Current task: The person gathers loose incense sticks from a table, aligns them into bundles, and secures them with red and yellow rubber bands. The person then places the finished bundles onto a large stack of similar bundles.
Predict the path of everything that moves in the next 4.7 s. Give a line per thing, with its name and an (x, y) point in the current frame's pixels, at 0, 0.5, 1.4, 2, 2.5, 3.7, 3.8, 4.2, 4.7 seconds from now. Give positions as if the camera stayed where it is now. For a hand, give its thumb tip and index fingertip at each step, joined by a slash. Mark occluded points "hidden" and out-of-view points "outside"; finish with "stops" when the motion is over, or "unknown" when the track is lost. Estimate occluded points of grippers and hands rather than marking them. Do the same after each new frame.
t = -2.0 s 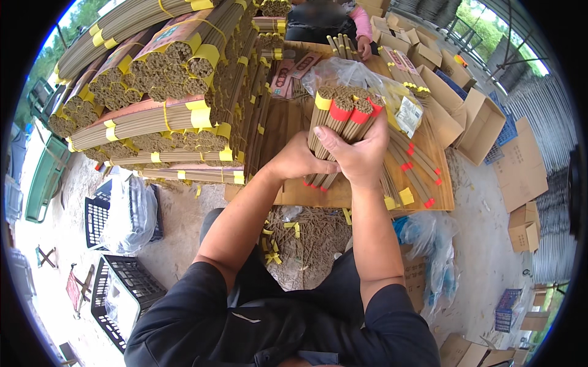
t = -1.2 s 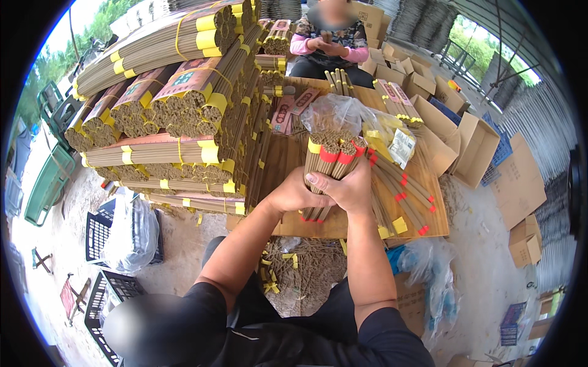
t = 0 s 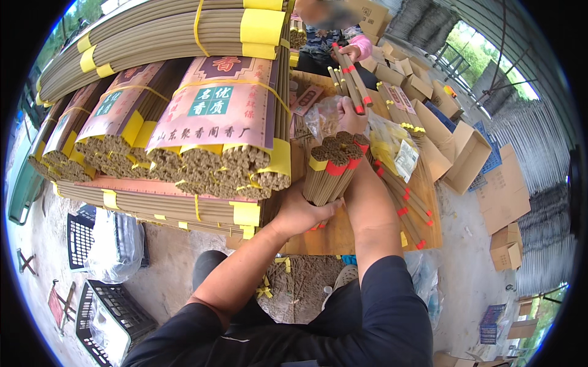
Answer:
large bunch of red- and yellow-banded incense bundles: (331, 176) (337, 175) (339, 177) (342, 178) (342, 173) (327, 157) (327, 159) (331, 160) (350, 178)
pair of red-banded incense bundles: (352, 79) (383, 75) (375, 186) (376, 189) (375, 189) (367, 153) (372, 161) (365, 172) (366, 182)
left hand: (339, 203)/(332, 188) (341, 208)/(337, 195) (351, 212)/(343, 184) (351, 214)/(346, 182) (344, 210)/(344, 182) (337, 192)/(335, 172) (337, 195)/(337, 175) (344, 197)/(339, 175) (355, 215)/(347, 180)
right hand: (347, 98)/(356, 96) (397, 67)/(396, 65) (374, 194)/(378, 165) (377, 199)/(384, 164) (357, 202)/(364, 182) (358, 201)/(384, 162) (356, 201)/(376, 164) (348, 201)/(364, 175) (378, 198)/(372, 169)

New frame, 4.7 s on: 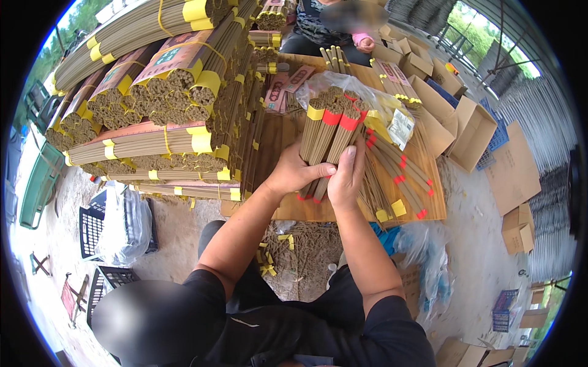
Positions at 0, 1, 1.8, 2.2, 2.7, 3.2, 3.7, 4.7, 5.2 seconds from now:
large bunch of red- and yellow-banded incense bundles: (326, 136) (327, 140) (318, 143) (322, 145) (317, 141) (319, 138) (326, 135) (337, 139) (343, 141)
pair of red-banded incense bundles: hidden (352, 50) (354, 71) (385, 69) (403, 142) (377, 156) (361, 158) (356, 153) (358, 152)
left hand: (335, 172)/(328, 141) (330, 177)/(330, 155) (326, 181)/(326, 161) (327, 179)/(328, 162) (327, 175)/(328, 160) (328, 174)/(328, 157) (332, 174)/(329, 140) (331, 184)/(332, 142) (339, 180)/(340, 140)
right hand: (352, 149)/(347, 126) (375, 145)/(358, 114) (359, 54)/(353, 60) (364, 92)/(367, 93) (360, 156)/(367, 147) (357, 156)/(366, 144) (356, 166)/(355, 141) (339, 167)/(359, 117) (346, 163)/(383, 112)

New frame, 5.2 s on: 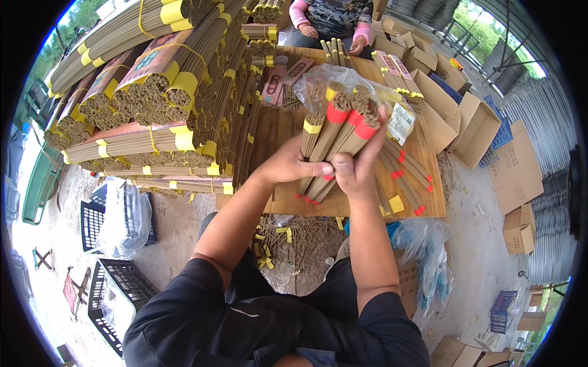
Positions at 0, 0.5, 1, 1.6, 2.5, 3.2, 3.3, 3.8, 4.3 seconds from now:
large bunch of red- and yellow-banded incense bundles: (335, 135) (339, 141) (340, 142) (340, 141) (339, 135) (345, 130) stops
left hand: (331, 175)/(334, 134) (315, 149)/(331, 129) (310, 128)/(333, 123) (305, 128)/(326, 113) (329, 177)/(324, 112) (334, 169)/(329, 121) (332, 171)/(329, 120) (328, 164)/(330, 121) (345, 181)/(330, 118)
right hand: (336, 158)/(377, 106) (320, 155)/(377, 103) (313, 159)/(377, 110) (315, 174)/(382, 122) (313, 161)/(372, 101) (343, 141)/(383, 92) (342, 143)/(377, 90) (340, 140)/(380, 91) (338, 136)/(372, 86)

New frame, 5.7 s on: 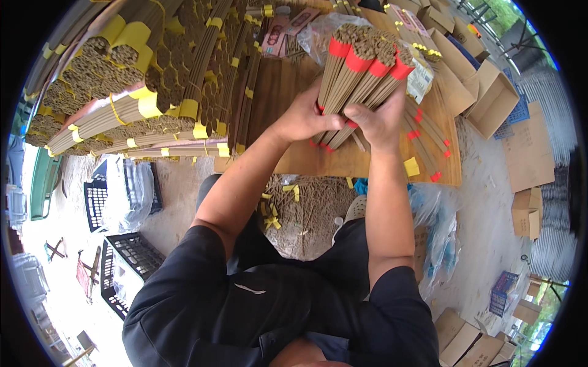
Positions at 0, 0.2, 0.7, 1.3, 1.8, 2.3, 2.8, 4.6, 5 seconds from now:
large bunch of red- and yellow-banded incense bundles: (356, 83) (361, 84) (351, 86) (345, 90) (341, 83) (337, 90) (339, 90) (340, 83) (339, 82)
left hand: (346, 129)/(345, 83) (355, 131)/(350, 86) (340, 138)/(340, 113) (339, 144)/(334, 86) (351, 130)/(344, 74) (346, 135)/(344, 83) (350, 132)/(344, 79) (352, 127)/(350, 75) (355, 125)/(350, 62)
right hand: (347, 113)/(377, 50) (341, 103)/(386, 53) (328, 108)/(365, 56) (326, 114)/(377, 46) (321, 95)/(359, 27) (314, 99)/(364, 21) (315, 106)/(371, 16) (321, 94)/(349, 35) (324, 101)/(335, 48)

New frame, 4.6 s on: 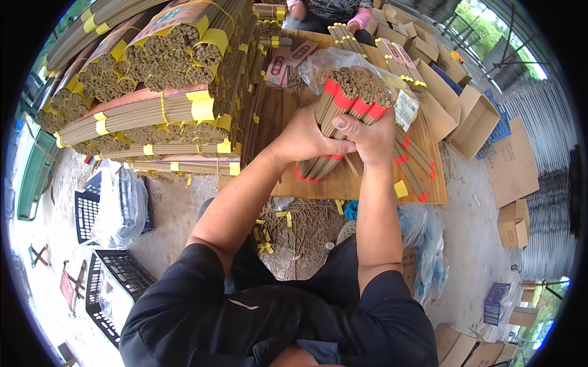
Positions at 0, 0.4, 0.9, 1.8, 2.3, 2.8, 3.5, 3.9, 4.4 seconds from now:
large bunch of red- and yellow-banded incense bundles: (345, 113) (345, 112) (342, 116) (339, 118) (336, 117) (327, 117) (338, 122) stops
left hand: (352, 151)/(350, 106) (356, 149)/(351, 95) (356, 146)/(353, 98) (357, 148)/(354, 103) (355, 138)/(350, 98) (343, 145)/(335, 109) (350, 149)/(347, 112) (349, 145)/(344, 113) (351, 148)/(346, 106)
right hand: (334, 121)/(354, 72) (339, 127)/(344, 83) (372, 121)/(359, 79) (364, 118)/(358, 83) (397, 109)/(384, 79) (346, 83)/(347, 84) (357, 72)/(359, 72) (356, 67)/(358, 66) (372, 65)/(370, 64)

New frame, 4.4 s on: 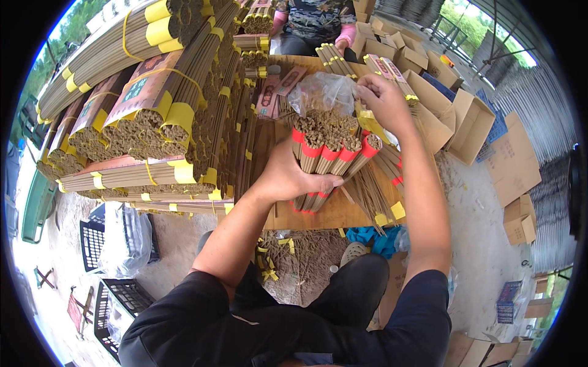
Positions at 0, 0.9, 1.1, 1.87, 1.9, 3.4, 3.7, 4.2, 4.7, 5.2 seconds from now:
large bunch of red- and yellow-banded incense bundles: (326, 156) (327, 158) (326, 156) (326, 156) (326, 156) (327, 155) (327, 156) (325, 161) (336, 151) (303, 181)
thin yellow rubber band: hidden (361, 107) (359, 108) (406, 137) (408, 136) (325, 165) (329, 164) (329, 162) (344, 148) (298, 142)
left hand: (341, 183)/(333, 140) (340, 181)/(335, 134) (340, 183)/(334, 136) (341, 183)/(334, 133) (341, 183)/(334, 132) (316, 166)/(321, 123) (322, 166)/(318, 121) (311, 165)/(311, 113) (315, 200)/(304, 170) (305, 208)/(295, 200)
right hand: (359, 90)/(358, 88) (336, 107)/(335, 96) (344, 102)/(341, 94) (415, 165)/(387, 92) (409, 173)/(383, 91) (336, 165)/(347, 119) (340, 172)/(347, 120) (350, 178)/(363, 112) (319, 200)/(328, 169) (312, 194)/(313, 191)

